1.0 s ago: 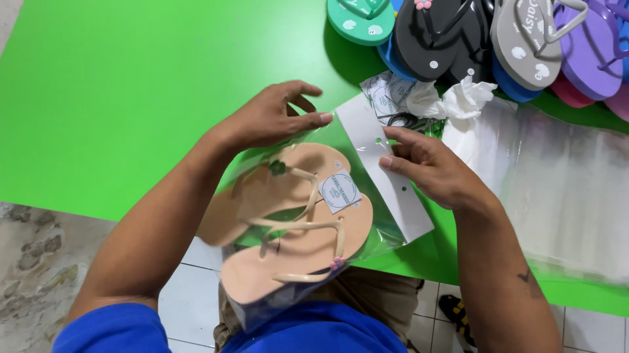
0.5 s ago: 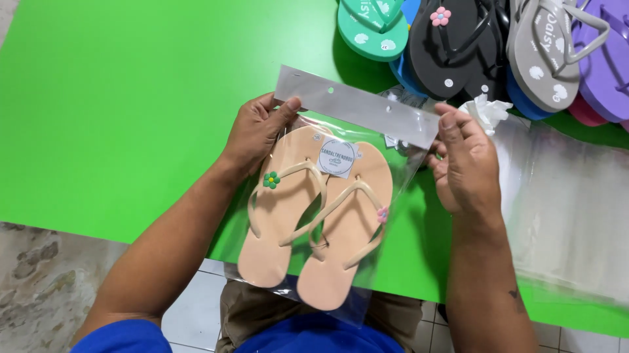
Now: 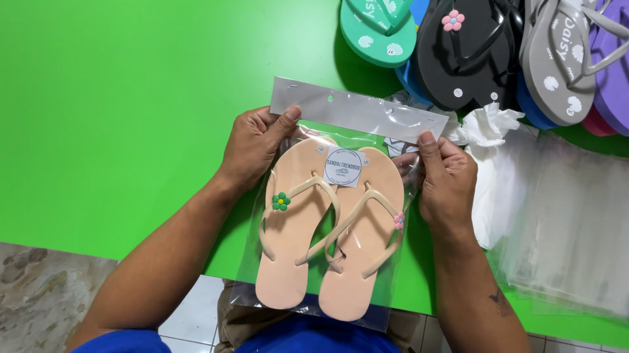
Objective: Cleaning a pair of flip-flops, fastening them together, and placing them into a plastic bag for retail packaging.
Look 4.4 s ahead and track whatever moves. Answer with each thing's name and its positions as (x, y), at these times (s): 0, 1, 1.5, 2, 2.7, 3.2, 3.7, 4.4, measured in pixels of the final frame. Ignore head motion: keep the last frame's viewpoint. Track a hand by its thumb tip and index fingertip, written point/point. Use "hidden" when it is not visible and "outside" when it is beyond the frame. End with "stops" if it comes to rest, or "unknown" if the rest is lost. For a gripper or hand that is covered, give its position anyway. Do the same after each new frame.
peach flip-flops in clear plastic bag: (335, 208) (312, 187) (309, 175) (298, 166) (293, 184) (286, 203) (281, 200) (75, 47)
left hand: (303, 107)/(300, 131) (259, 86)/(265, 106) (243, 80)/(246, 101) (228, 72)/(235, 92) (241, 80)/(239, 106) (215, 111)/(181, 87) (326, 285)/(297, 236) (122, 80)/(49, 27)
right hand: (427, 133)/(417, 152) (395, 151)/(394, 158) (388, 156)/(387, 168) (377, 160)/(376, 173) (391, 165)/(370, 157) (371, 171)/(362, 163) (372, 174)/(363, 165) (372, 176)/(364, 168)

